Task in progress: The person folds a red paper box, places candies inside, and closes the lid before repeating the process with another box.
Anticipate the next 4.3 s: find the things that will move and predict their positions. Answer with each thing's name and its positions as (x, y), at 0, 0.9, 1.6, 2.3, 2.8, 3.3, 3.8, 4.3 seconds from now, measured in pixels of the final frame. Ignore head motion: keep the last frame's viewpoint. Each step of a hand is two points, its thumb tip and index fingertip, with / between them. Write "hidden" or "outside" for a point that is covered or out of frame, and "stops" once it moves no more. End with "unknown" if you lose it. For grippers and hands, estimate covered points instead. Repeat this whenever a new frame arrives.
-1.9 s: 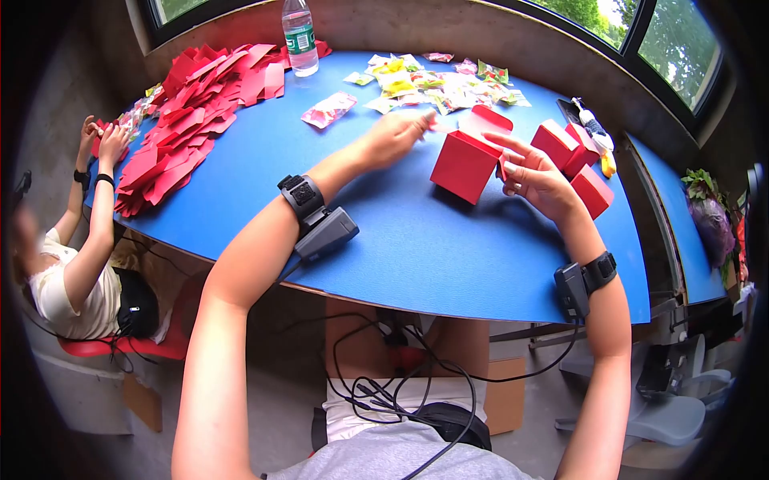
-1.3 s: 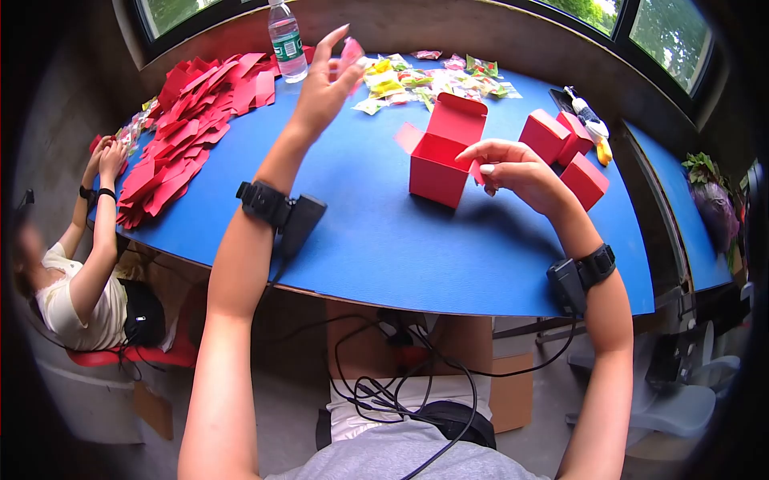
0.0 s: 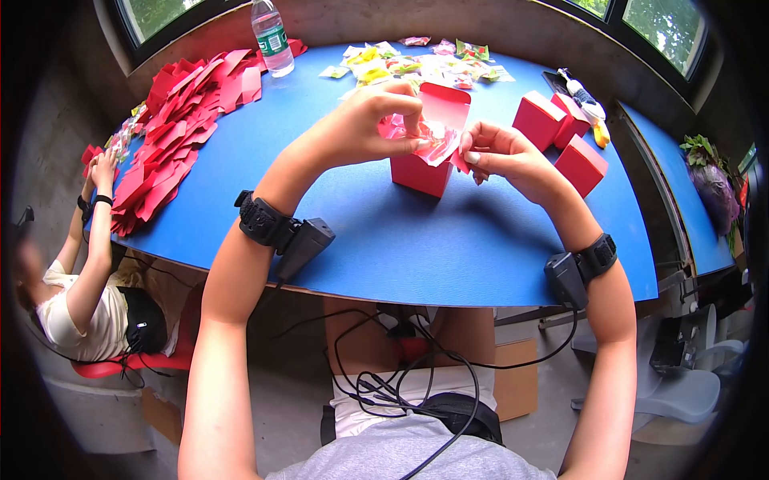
red paper box: (425, 162) (430, 161) (430, 158) (420, 152) (450, 149) (454, 147) (453, 150) (453, 157)
pink candy packet: (423, 138) (420, 147) (439, 149) (456, 152) (456, 152) (456, 152) (456, 152) hidden
clear-wrapped candy packet: hidden hidden hidden hidden hidden (398, 74) (458, 67) hidden
left hand: (421, 147)/(407, 133) (408, 156)/(420, 150) (404, 157)/(401, 159) (376, 139)/(400, 108) (366, 118)/(369, 105) (389, 87)/(384, 84) (429, 55)/(446, 45) (463, 133)/(471, 122)
right hand: (468, 155)/(464, 150) (470, 150)/(442, 141) (466, 156)/(440, 150) (476, 137)/(466, 114) (500, 127)/(490, 116) (507, 126)/(494, 120) (507, 125)/(491, 118) (500, 127)/(484, 119)

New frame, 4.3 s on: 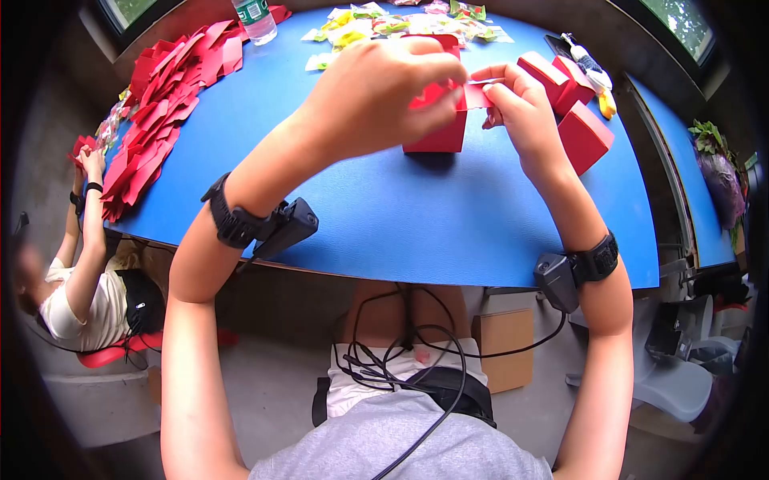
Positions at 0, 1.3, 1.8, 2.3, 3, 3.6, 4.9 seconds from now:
red paper box: (437, 120) (432, 108) (434, 104) (433, 105) (433, 106) (433, 115) (434, 117)
small pale wrapped candy: hidden hidden (421, 23) (418, 25) outside (440, 100) hidden
left hand: (443, 93)/(452, 80) (421, 97)/(424, 93) (396, 34)/(409, 18) (407, 37)/(404, 33) (425, 5)/outside (434, 93)/(437, 83) (438, 83)/(437, 79)
right hand: (491, 88)/(472, 78) (493, 90)/(476, 81) (495, 89)/(478, 80) (495, 90)/(477, 79) (492, 88)/(477, 80) (492, 86)/(478, 75) (449, 92)/(460, 72)

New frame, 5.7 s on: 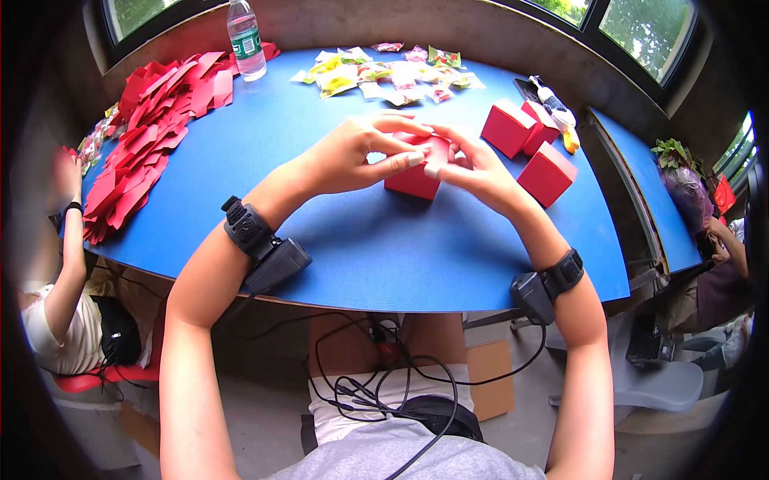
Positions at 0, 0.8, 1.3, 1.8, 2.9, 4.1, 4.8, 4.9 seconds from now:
red paper box: (416, 170) (470, 135) stops
red paper box: (222, 89) (222, 89) (217, 88) (220, 86) (491, 120) (404, 130) (410, 177) (403, 172)
left hand: (411, 163)/(425, 151) (192, 126)/(189, 121) (229, 97)/(188, 87) (233, 93)/(185, 88) (428, 134)/(491, 119) (399, 136)/(381, 119) (386, 118)/(395, 137) (388, 110)/(402, 141)
right hand: (434, 167)/(428, 128) (472, 142)/(497, 114) (500, 115)/(506, 98) (499, 114)/(500, 101) (516, 119)/(457, 88) (414, 163)/(452, 81) (411, 185)/(404, 111) (410, 177)/(407, 126)

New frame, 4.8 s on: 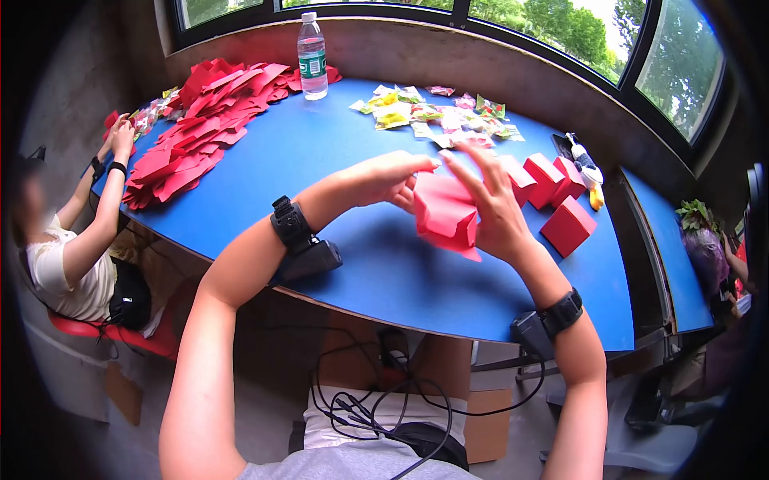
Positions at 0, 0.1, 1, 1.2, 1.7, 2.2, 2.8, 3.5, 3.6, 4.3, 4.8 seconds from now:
red paper box: (446, 212) (441, 208) (466, 181) (464, 183) (466, 187) (464, 182) (462, 189) (449, 196) (444, 198) (444, 197) (454, 193)
left hand: (433, 157)/(438, 176) (436, 151)/(443, 179) (451, 191)/(459, 135) (447, 190)/(452, 132) (447, 200)/(461, 142) (450, 193)/(459, 160) (452, 154)/(456, 158) (442, 156)/(433, 144) (442, 160)/(438, 143) (439, 151)/(436, 147) (434, 174)/(450, 164)
right hand: (446, 219)/(450, 153) (447, 212)/(451, 167) (465, 193)/(497, 135) (481, 181)/(498, 150) (488, 176)/(496, 157) (490, 166)/(489, 150) (465, 196)/(474, 165) (454, 205)/(483, 143) (451, 210)/(469, 155) (436, 228)/(456, 159) (449, 220)/(473, 162)

